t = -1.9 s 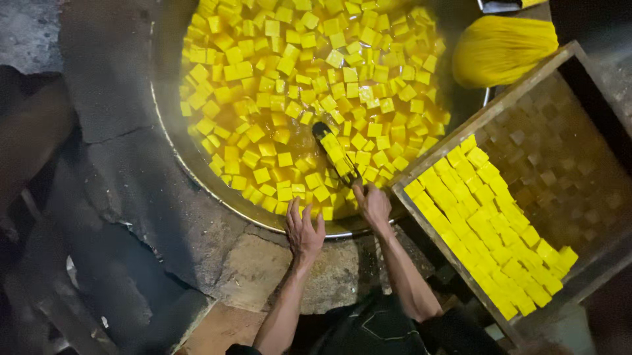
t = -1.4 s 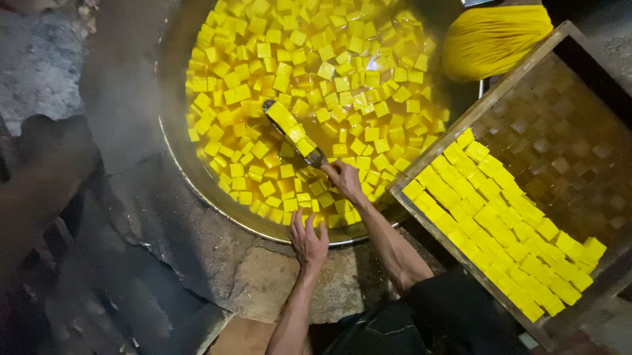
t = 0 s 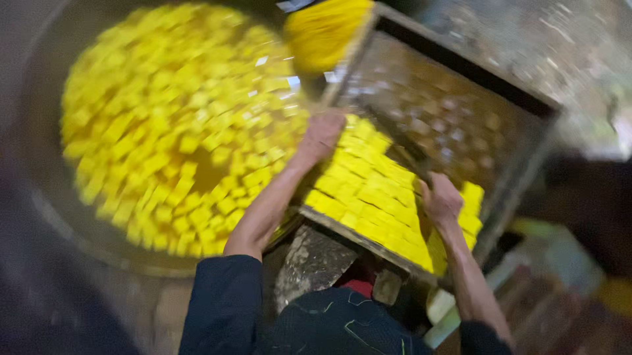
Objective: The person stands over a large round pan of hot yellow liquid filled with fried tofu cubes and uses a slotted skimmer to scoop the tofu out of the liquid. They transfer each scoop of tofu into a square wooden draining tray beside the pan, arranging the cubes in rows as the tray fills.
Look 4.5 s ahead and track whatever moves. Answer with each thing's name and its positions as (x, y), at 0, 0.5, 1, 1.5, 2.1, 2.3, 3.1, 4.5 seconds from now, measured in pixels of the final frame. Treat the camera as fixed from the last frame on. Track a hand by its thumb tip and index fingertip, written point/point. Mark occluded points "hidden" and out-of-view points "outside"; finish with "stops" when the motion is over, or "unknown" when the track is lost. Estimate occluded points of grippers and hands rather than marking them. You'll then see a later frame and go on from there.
black slotted skimmer: (400, 146) (224, 180) (195, 162) (224, 184) (198, 170) (203, 171) (187, 165) (444, 339)
left hand: (336, 132)/(346, 113) (227, 233)/(209, 221) (231, 241)/(217, 231) (233, 241)/(221, 233) (230, 243)/(219, 235) (230, 245)/(219, 236) (227, 245)/(218, 237) (387, 310)/(397, 304)
right hand: (415, 182)/(422, 174) (255, 199)/(269, 209) (208, 179)/(223, 180) (241, 199)/(259, 201) (210, 184)/(226, 179) (219, 185)/(233, 180) (201, 177)/(216, 173) outside

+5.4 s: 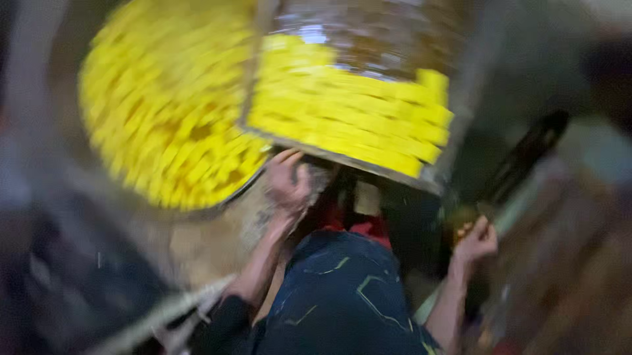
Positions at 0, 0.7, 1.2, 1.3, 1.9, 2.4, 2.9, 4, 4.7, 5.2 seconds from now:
black slotted skimmer: (520, 166) (199, 122) (175, 106) (112, 100) (228, 134) (185, 122) (165, 118) (394, 76) (393, 71) (482, 87)
scoop of yellow tofu cubes: hidden hidden hidden hidden hidden (167, 113) (142, 103) (363, 64) hidden hidden
left hand: (301, 167)/(296, 155) (220, 170)/(205, 163) (230, 175)/(218, 169) (230, 175)/(218, 170) (232, 176)/(223, 171) (233, 177)/(226, 172) (233, 178)/(227, 174) (229, 128)/(222, 120) (354, 5)/outside (363, 10)/(362, 11)
right hand: (476, 218)/(470, 221) (215, 132)/(231, 140) (191, 123)/(206, 123) (157, 121)/(168, 118) (241, 144)/(260, 146) (194, 131)/(211, 133) (179, 127)/(190, 133) (424, 114)/(439, 109) (422, 107)/(434, 100) (468, 149)/(477, 152)

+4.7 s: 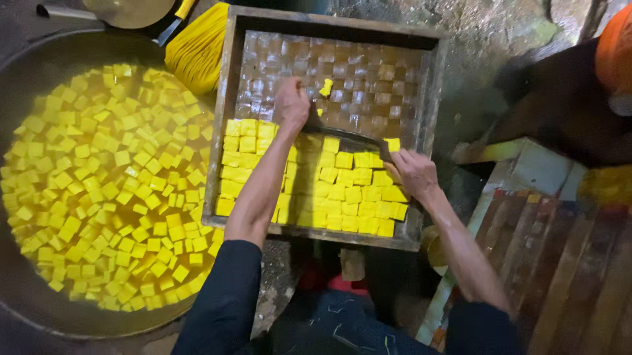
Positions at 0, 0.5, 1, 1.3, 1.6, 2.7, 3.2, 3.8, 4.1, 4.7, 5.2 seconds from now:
black slotted skimmer: (351, 138) (430, 138) (351, 131) (373, 149) (253, 173) (0, 270) (160, 219) (140, 210) (137, 214) (121, 214) (119, 221)
left hand: (303, 85)/(303, 74) (313, 89)/(311, 89) (255, 182)/(257, 175) (216, 193)/(214, 186) (184, 244)/(178, 242) (188, 287)/(168, 290) (192, 287)/(177, 287) (196, 288)/(182, 288) (198, 288)/(184, 288) stops
right hand: (384, 167)/(393, 160) (431, 195)/(438, 194) (375, 186)/(383, 182) (391, 203)/(399, 199) (295, 220)/(298, 218) (70, 275)/(97, 268) (184, 231)/(202, 227) (157, 218)/(169, 208) (158, 221)/(174, 213) (144, 217)/(157, 206) (130, 227)/(150, 221)

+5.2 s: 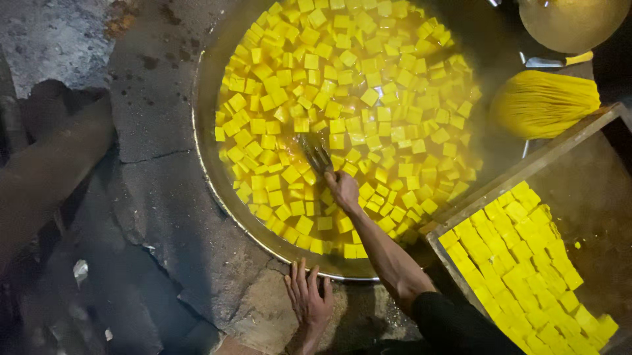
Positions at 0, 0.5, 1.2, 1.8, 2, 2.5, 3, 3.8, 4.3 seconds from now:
black slotted skimmer: (315, 153) (330, 162) (340, 180) (345, 158) (361, 143) (545, 231) (570, 242) outside outside
scoop of yellow tofu cubes: hidden hidden (348, 186) (346, 138) (356, 125) (538, 222) (544, 212) (550, 206) (550, 206)
left hand: (326, 279)/(314, 266) (325, 280)/(314, 268) (325, 281)/(314, 268) (323, 283)/(312, 269) (318, 280)/(307, 269) (330, 281)/(321, 270) (420, 296)/(416, 284) (605, 287)/(599, 275) (609, 298)/(616, 294)
right hand: (323, 170)/(331, 175) (337, 180)/(347, 182) (363, 225)/(366, 229) (353, 182)/(357, 179) (371, 193)/(373, 189) (556, 284)/(564, 281) (578, 278)/(591, 265) outside outside

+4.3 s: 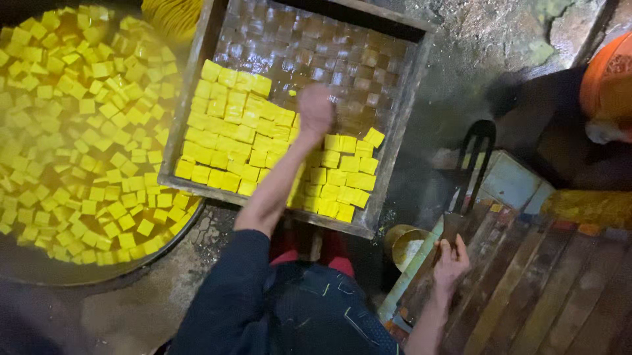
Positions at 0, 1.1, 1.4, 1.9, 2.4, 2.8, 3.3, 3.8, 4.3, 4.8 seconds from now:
black slotted skimmer: (470, 177) (140, 152) (133, 179) (93, 167) (136, 167) (80, 138) (247, 106) (325, 94) (289, 65) (123, 176)
scoop of yellow tofu cubes: hidden hidden hidden (92, 151) (150, 160) (90, 126) (241, 89) (296, 95) (294, 93) (292, 91)
left hand: (336, 101)/(338, 94) (136, 215)/(119, 209) (140, 230)/(120, 226) (150, 232)/(135, 228) (153, 234)/(139, 230) (152, 236)/(137, 234) (141, 238)/(127, 236) (184, 191)/(173, 182) (165, 203)/(150, 198) (148, 223)/(136, 223)
right hand: (446, 233)/(458, 222) (197, 187)/(205, 182) (156, 190)/(179, 188) (110, 180)/(131, 176) (152, 184)/(170, 188) (108, 166)/(123, 169) (291, 145)/(295, 141) (355, 125)/(365, 119) (323, 126)/(329, 115) (154, 185)/(174, 192)

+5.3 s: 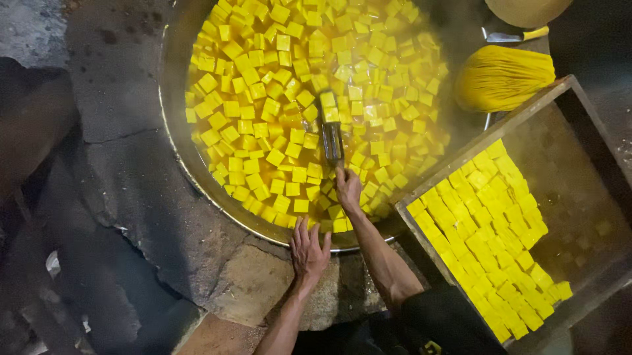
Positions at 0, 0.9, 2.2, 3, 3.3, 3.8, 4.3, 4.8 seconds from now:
black slotted skimmer: (331, 133) (330, 168) (331, 166) (525, 190) (589, 299) (554, 284) (610, 303) outside
scoop of yellow tofu cubes: hidden hidden (327, 148) (528, 176) (591, 283) (546, 270) (545, 289) (529, 279)
left hand: (328, 234)/(316, 224) (329, 235)/(318, 223) (324, 237)/(314, 227) (390, 256)/(386, 239) (529, 304)/(547, 289) (516, 304)/(529, 297) (544, 291)/(565, 286) (547, 279)/(551, 276)
right hand: (335, 162)/(337, 167) (340, 186)/(354, 190) (333, 174)/(342, 186) (518, 255)/(512, 245) (594, 351)/(592, 346) (581, 332)/(585, 330) outside outside

